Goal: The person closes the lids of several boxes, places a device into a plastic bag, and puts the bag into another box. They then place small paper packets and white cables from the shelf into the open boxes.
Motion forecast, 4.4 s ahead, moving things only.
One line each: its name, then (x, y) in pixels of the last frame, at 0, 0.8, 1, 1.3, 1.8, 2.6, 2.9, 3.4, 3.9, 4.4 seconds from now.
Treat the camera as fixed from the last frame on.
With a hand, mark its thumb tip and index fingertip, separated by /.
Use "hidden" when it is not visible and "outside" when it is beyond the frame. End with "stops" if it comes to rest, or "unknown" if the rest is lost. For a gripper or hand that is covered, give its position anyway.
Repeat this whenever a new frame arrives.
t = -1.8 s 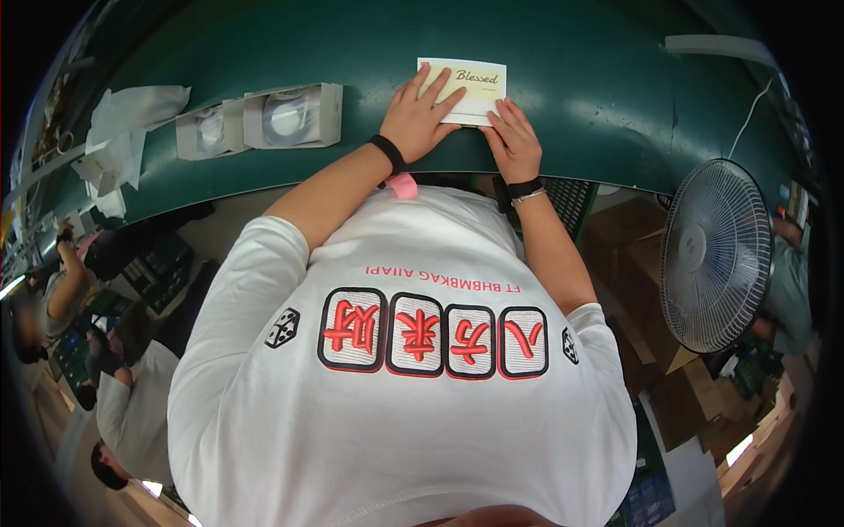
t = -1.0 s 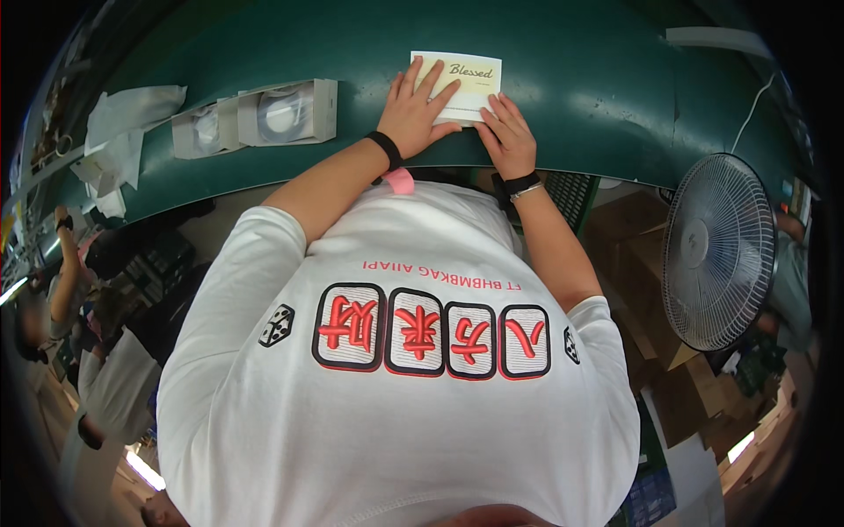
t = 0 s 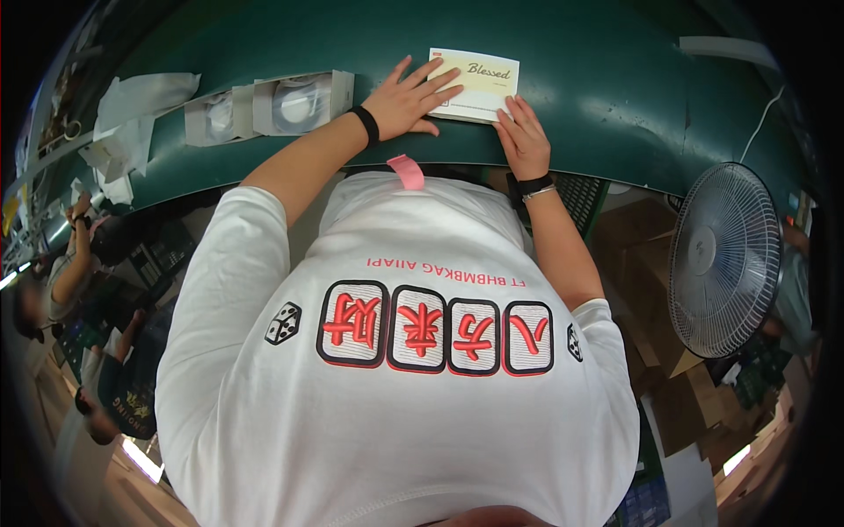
white and yellow Blessed box: (473, 87) (481, 70) (598, 76) (721, 130) stops
white and yellow Blessed box: (301, 104) (301, 104) (301, 104) (301, 104) (386, 92) (412, 99) (421, 90) (426, 85) (438, 85) (441, 83)
left hand: (435, 124)/(461, 88) (404, 135)/(416, 114) (313, 145)/(294, 127) (321, 139)/(286, 117) (372, 123)/(355, 102) (425, 136)/(439, 99) (436, 122)/(456, 89) (435, 118)/(448, 91) (424, 127)/(437, 101) (413, 125)/(429, 90)
right hand: (498, 125)/(500, 111) (491, 115)/(501, 72) (597, 109)/(613, 78) (592, 98)/(599, 84) (456, 86)/(460, 68) (475, 60)/(452, 52) (488, 73)/(468, 66) (475, 112)/(464, 74) (466, 112)/(465, 81) (458, 124)/(469, 97)

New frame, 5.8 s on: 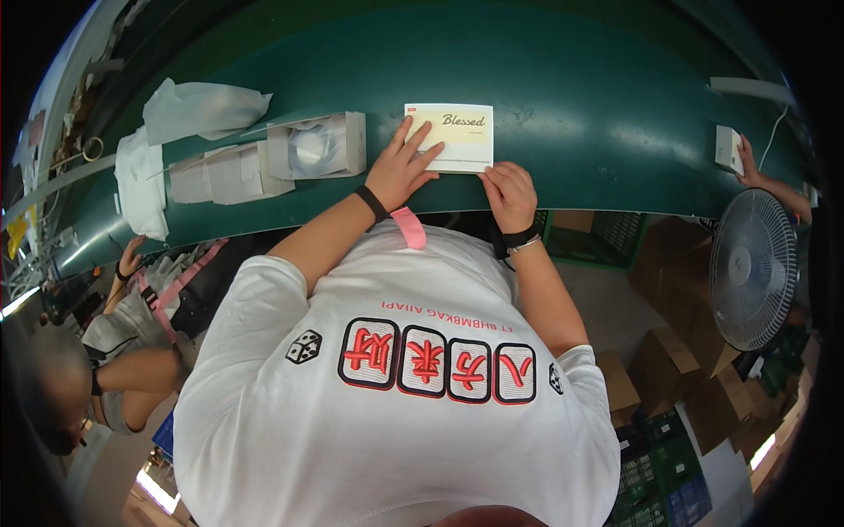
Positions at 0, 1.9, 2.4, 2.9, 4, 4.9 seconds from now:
white and yellow Blessed box: (448, 138) (530, 157) (712, 172) (712, 172) (712, 172) hidden
white and yellow Blessed box: (316, 146) (316, 146) (316, 146) (357, 139) (470, 124) (480, 137)
empty open white box: (247, 173) (247, 173) (247, 173) (262, 160) (318, 142) (318, 142)
left hand: (434, 176)/(443, 145) (379, 199)/(377, 177) (331, 202)/(312, 187) (334, 174)/(290, 164) (459, 163)/(440, 120) (477, 168)/(498, 136)
right hand: (484, 175)/(491, 169) (527, 167)/(528, 117) (506, 144)/(510, 116) (409, 136)/(407, 128) (501, 100)/(498, 94) (502, 122)/(501, 101)

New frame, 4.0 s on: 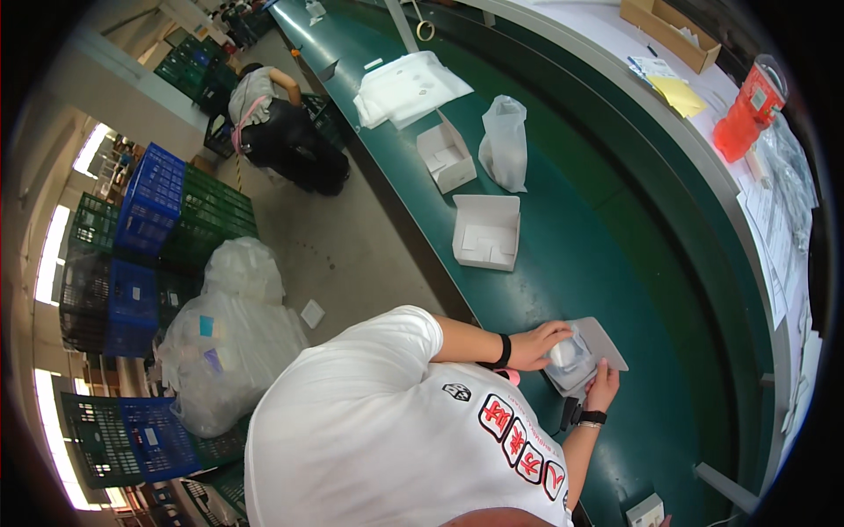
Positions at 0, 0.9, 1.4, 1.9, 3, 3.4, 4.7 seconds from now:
white and yellow Blessed box: (580, 357) (573, 368) stops
left hand: (545, 362)/(570, 333) (545, 374)/(577, 377) (542, 371)/(574, 373) (544, 370)/(570, 374) (531, 368)/(560, 358) (530, 366)/(557, 358) (532, 373)/(564, 360)
right hand: (601, 362)/(604, 357) (587, 372)/(600, 362) (616, 382)/(603, 377) (575, 401)/(589, 383) (552, 396)/(575, 386) (550, 403)/(563, 401) (548, 400)/(558, 400)

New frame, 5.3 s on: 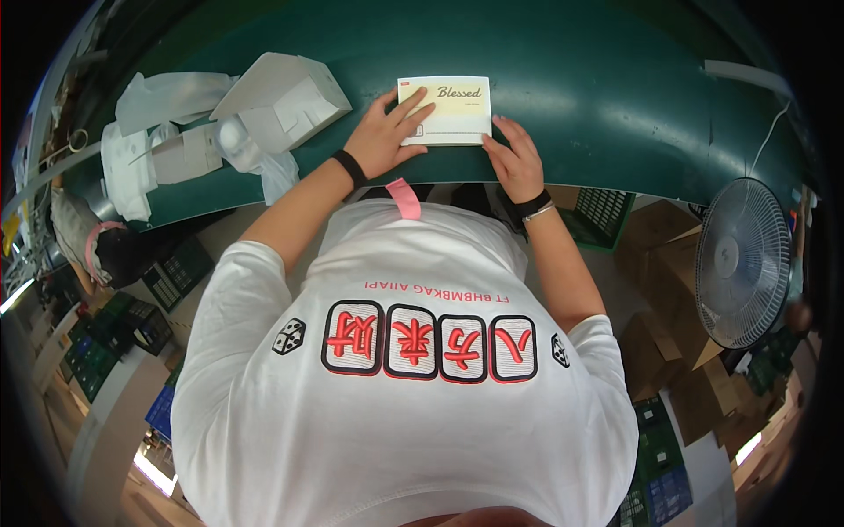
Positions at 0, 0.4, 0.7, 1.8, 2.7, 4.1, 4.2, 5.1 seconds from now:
white and yellow Blessed box: (444, 111) (445, 109) (443, 114) (451, 110) (454, 110) (459, 115) (460, 107) (718, 158)
left hand: (422, 148)/(432, 103) (410, 143)/(432, 107) (412, 144)/(431, 108) (420, 144)/(431, 109) (439, 140)/(432, 103) (427, 142)/(448, 101) (424, 145)/(443, 106) (283, 175)/(280, 172)
right hand: (490, 146)/(488, 135) (488, 145)/(487, 135) (485, 146)/(485, 137) (478, 142)/(478, 126) (478, 140)/(479, 125) (482, 161)/(469, 140) (478, 164)/(465, 138) (511, 119)/(512, 104)

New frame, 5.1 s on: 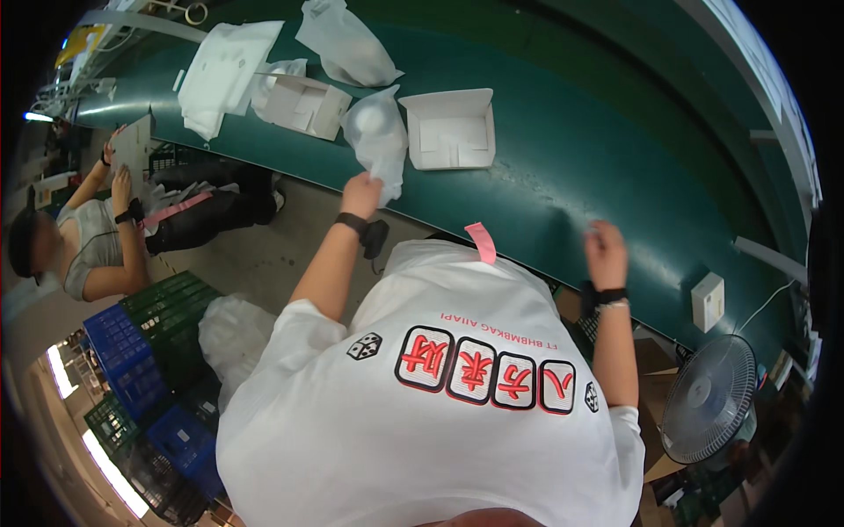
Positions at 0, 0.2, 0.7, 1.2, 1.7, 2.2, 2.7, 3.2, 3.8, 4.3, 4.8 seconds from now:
empty open white box: (450, 130) (450, 130) (450, 130) (450, 130) (431, 113) (394, 121) stops
device in a translucent plastic bag: (376, 137) (369, 147) (419, 222) (588, 247) (595, 219) (551, 171) (551, 180) stops
small white paper packet: hidden hidden hidden hidden hidden hidden hidden outside outside (388, 70) (423, 27)
left hand: (378, 183)/(373, 179) (330, 156)/(342, 152) (405, 214)/(420, 217) (423, 163)/(430, 172) (405, 137)/(417, 141) (369, 145)/(379, 153) outside outside outside (389, 59)/(400, 53) (411, 8)/outside
right hand: (593, 239)/(598, 227) (491, 217)/(488, 198) (415, 212)/(400, 183) (644, 235)/(633, 241) (631, 225)/(628, 228) (591, 169)/(579, 162) (663, 205)/(659, 197) (616, 212)/(618, 192) outside outside outside

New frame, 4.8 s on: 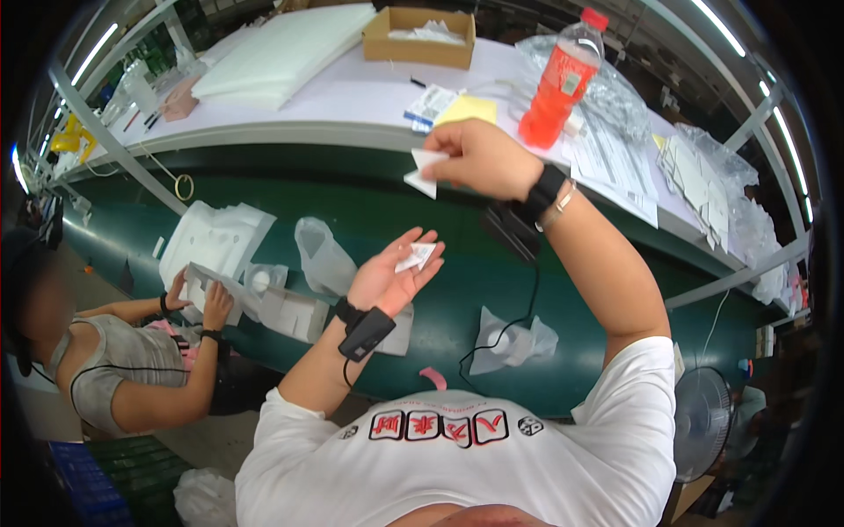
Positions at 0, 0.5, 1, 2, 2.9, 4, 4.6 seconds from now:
small white paper packet: (415, 257) (454, 301) (439, 337) (421, 347) (371, 397) (311, 372) (343, 406)
small white paper packets: (426, 171) (469, 292) (447, 335) hidden (362, 402) (300, 359) (345, 394)
left hand: (408, 243)/(420, 231) (440, 273)/(467, 271) (438, 314)/(457, 310) (420, 321)/(438, 316) (356, 390)/(366, 378) (310, 354)/(329, 343) (350, 389)/(367, 388)
right hand: (429, 172)/(434, 163) (466, 293)/(465, 288) (453, 332)/(450, 324) (431, 361)/(424, 355) (353, 293)/(348, 292) (319, 362)/(318, 355) (365, 391)/(365, 378)

